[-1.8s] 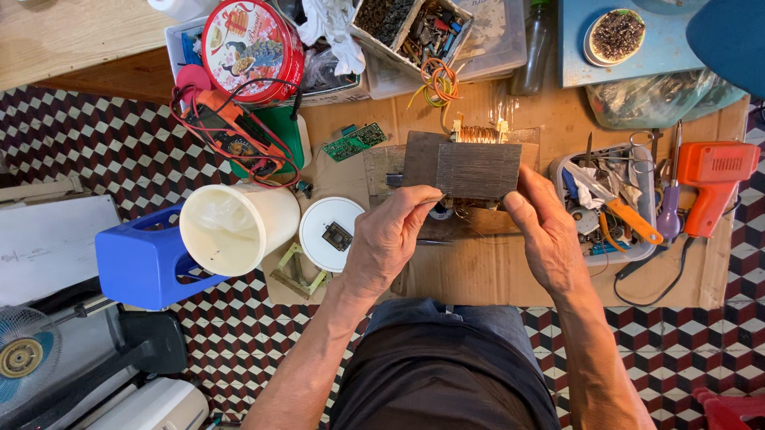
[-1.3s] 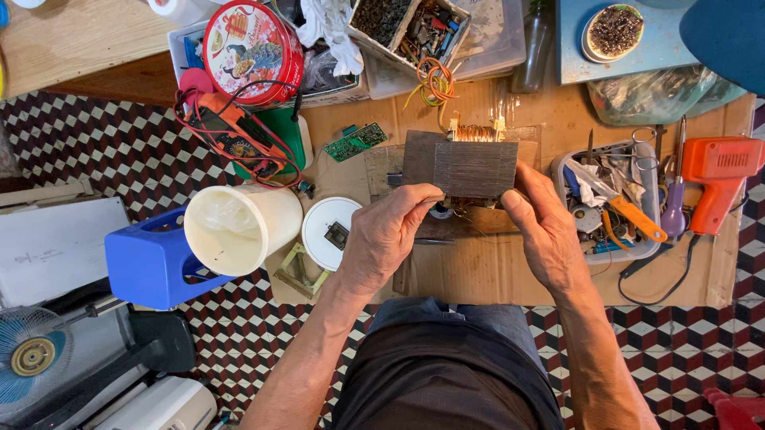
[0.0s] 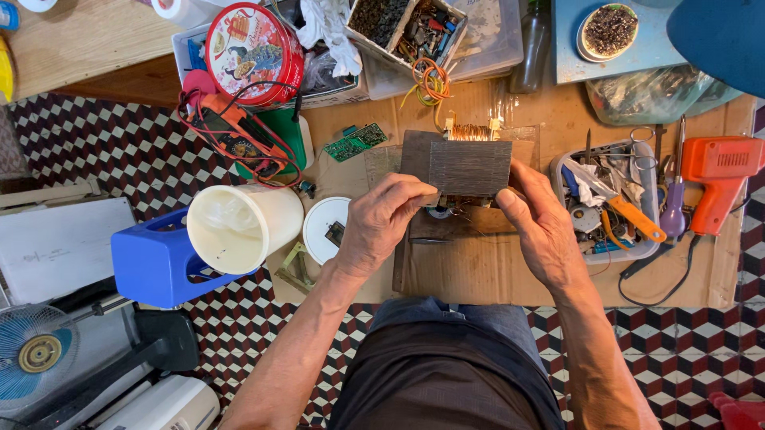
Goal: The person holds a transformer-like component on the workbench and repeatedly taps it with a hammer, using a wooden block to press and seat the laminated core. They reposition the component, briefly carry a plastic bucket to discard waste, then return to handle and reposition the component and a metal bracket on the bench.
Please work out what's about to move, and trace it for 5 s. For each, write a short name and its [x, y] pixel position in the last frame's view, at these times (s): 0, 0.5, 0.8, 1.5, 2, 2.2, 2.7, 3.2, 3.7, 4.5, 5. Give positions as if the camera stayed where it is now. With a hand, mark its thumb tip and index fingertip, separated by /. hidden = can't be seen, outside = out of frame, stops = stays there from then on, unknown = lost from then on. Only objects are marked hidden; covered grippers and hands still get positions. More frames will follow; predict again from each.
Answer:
transformer with laminated core and copper windings: [470, 166] [473, 162] [472, 164] [478, 165] [503, 149] [511, 132] [511, 132] [511, 132] [511, 132] [497, 151] [493, 152]
hammer with dark wooden handle: [400, 253] [400, 253] [400, 253] [400, 253] [400, 253] [400, 253] [400, 253] [326, 252] [289, 315] [286, 341] [260, 311]
left hand: [426, 200]/[428, 187] [414, 199]/[420, 172] [434, 208]/[424, 184] [438, 205]/[426, 179] [452, 195]/[443, 169] [456, 205]/[434, 166] [368, 267]/[384, 222] [285, 314]/[290, 288] [260, 267]/[262, 238] [371, 226]/[364, 159] [368, 222]/[363, 157]
right hand: [504, 195]/[508, 158] [505, 194]/[509, 158] [506, 196]/[510, 160] [511, 196]/[513, 160] [520, 191]/[516, 156] [517, 188]/[513, 155] [484, 226]/[483, 208] [336, 269]/[354, 261] [323, 319]/[338, 315] [379, 304]/[407, 289] [368, 288]/[395, 256]

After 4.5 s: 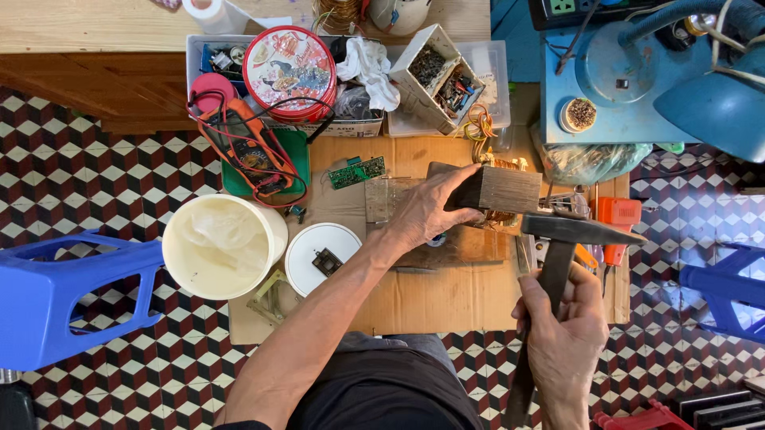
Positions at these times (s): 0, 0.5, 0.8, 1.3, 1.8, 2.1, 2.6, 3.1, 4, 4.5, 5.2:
transformer with laminated core and copper windings: [502, 190] [500, 191] [499, 190] [495, 191] [495, 191] [496, 189] [497, 189] [500, 188] [495, 190] [482, 193] [475, 202]
hammer with dark wooden handle: [553, 275] [540, 247] [531, 244] [547, 248] [525, 244] [522, 242] [512, 243] [509, 242] [537, 262] [591, 247] [548, 253]
left hand: [478, 223]/[476, 166] [478, 218]/[482, 162] [476, 218]/[479, 164] [478, 220]/[481, 166] [478, 221]/[483, 167] [478, 221]/[483, 169] [477, 220]/[482, 166] [476, 220]/[480, 167] [467, 228]/[473, 168] [490, 209]/[496, 161] [512, 203]/[511, 160]
right hand: [528, 278]/[547, 265] [521, 263]/[551, 232] [515, 260]/[544, 230] [526, 264]/[555, 236] [512, 261]/[534, 235] [509, 262]/[525, 236] [504, 258]/[523, 230] [502, 257]/[519, 227] [524, 274]/[548, 251] [570, 238]/[571, 246] [535, 250]/[537, 248]

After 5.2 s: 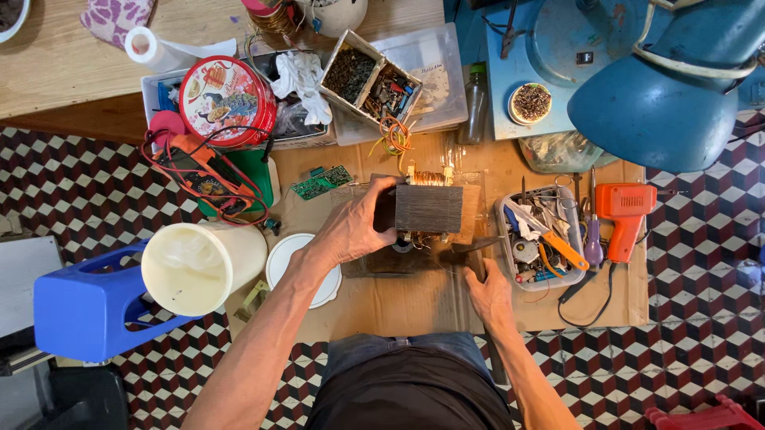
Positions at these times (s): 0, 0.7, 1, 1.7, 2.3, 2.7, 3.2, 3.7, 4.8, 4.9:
transformer with laminated core and copper windings: [428, 208] [408, 208] [382, 204] [403, 202] [414, 198] [392, 206] [409, 204] [397, 225] [372, 242] [369, 242]
hammer with dark wooden handle: [477, 270] hidden hidden hidden hidden hidden [461, 259] [460, 284] [388, 302] [369, 304]
left hand: [396, 232]/[394, 185] [368, 230]/[372, 188] [355, 224]/[356, 182] [366, 217]/[369, 170] [378, 219]/[383, 183] [357, 222]/[371, 182] [382, 231]/[385, 182] [374, 254]/[358, 199] [350, 270]/[339, 219] [346, 270]/[335, 222]
right hand: [466, 266]/[475, 261] [385, 235]/[456, 196] [341, 216]/[425, 176] [418, 232]/[436, 207] [392, 212]/[452, 166] [412, 210]/[441, 165] [453, 274]/[477, 251] [449, 296]/[459, 292] [383, 325]/[395, 300] [370, 328]/[381, 303]

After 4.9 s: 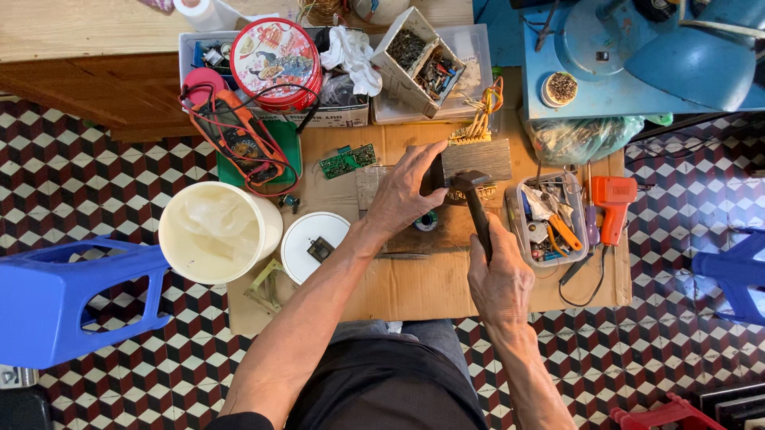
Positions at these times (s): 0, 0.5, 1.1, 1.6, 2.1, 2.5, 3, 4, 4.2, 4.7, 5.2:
transformer with laminated core and copper windings: [473, 161] [472, 163] [471, 162] [472, 159] [475, 159] [475, 160] [493, 160] [511, 155] [515, 154] [511, 154] [530, 154]
hammer with dark wooden handle: [477, 215] [497, 208] [508, 208] [492, 208] [472, 194] [479, 182] [534, 187] [594, 186] [581, 186] [582, 189] [607, 173]
left hand: [442, 193]/[442, 142] [444, 194]/[441, 143] [445, 193]/[445, 141] [444, 191]/[442, 142] [443, 189]/[430, 121] [443, 189]/[436, 134] [466, 185]/[459, 171] [511, 156]/[486, 167] [517, 155]/[490, 159] [514, 155]/[483, 153] [527, 156]/[482, 131]
right hand: [476, 239]/[489, 213] [492, 234]/[508, 209] [502, 233]/[519, 208] [486, 234]/[500, 211] [469, 219]/[482, 194] [476, 207]/[488, 186] [530, 213]/[543, 181] [602, 176]/[596, 153] [586, 176]/[570, 154] [591, 179]/[573, 159] [604, 190]/[611, 151]

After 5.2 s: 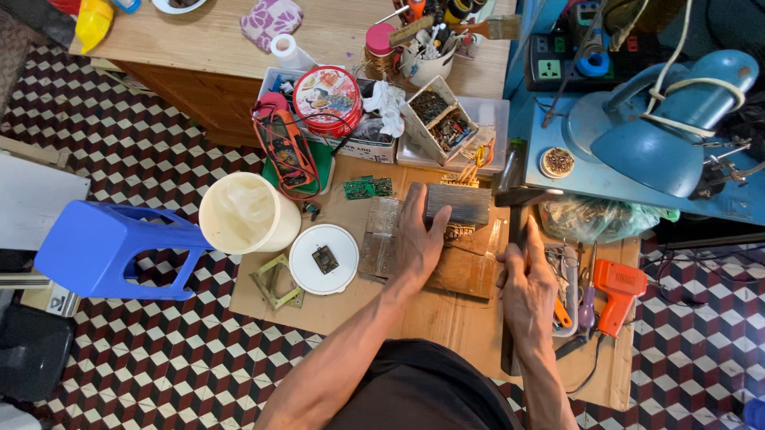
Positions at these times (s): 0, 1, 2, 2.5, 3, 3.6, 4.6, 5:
hammer with dark wooden handle: [518, 236] [391, 225] [384, 226] [389, 223] [391, 224] [389, 253] [425, 249] [493, 229]
left hand: [450, 205]/[421, 178] [389, 207]/[405, 219] [384, 205]/[401, 219] [390, 200]/[403, 215] [389, 195]/[405, 210] [388, 232]/[405, 245] [423, 243]/[434, 239] [420, 235]/[416, 176]
right hand: [509, 249]/[527, 218] [473, 209]/[483, 192] [471, 209]/[481, 192] [470, 210]/[475, 190] [471, 210]/[476, 190] [473, 214]/[479, 193] [431, 292]/[441, 246] [487, 257]/[505, 225]

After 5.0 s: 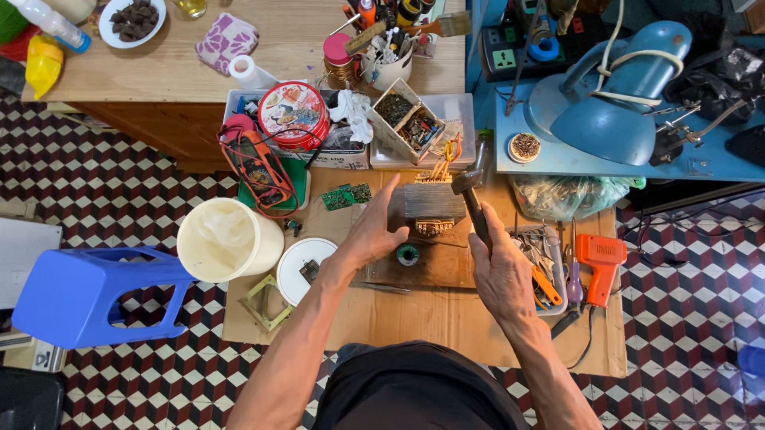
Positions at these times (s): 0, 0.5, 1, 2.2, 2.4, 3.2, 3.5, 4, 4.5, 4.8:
transformer with laminated core and copper windings: [433, 203] [428, 199] [427, 199] [432, 199] [432, 198] [441, 189] stops
hammer with dark wooden handle: [477, 215] [443, 224] [408, 226] [418, 197] [426, 252] [427, 267] [401, 257] stops
left hand: [408, 231]/[396, 174] [400, 221]/[400, 183] [394, 222]/[394, 183] [397, 218]/[395, 179] [386, 215]/[383, 175] [323, 267]/[305, 240] [298, 269]/[288, 240] [220, 215]/[193, 189] [239, 222]/[242, 220] [246, 231]/[245, 225]
right hand: [475, 242]/[488, 209] [452, 253]/[464, 219] [424, 254]/[434, 219] [426, 221]/[438, 193] [437, 276]/[455, 265] [441, 290]/[455, 271] [429, 288]/[437, 270] [387, 281]/[396, 266] [377, 306]/[388, 297] [378, 307]/[388, 300]

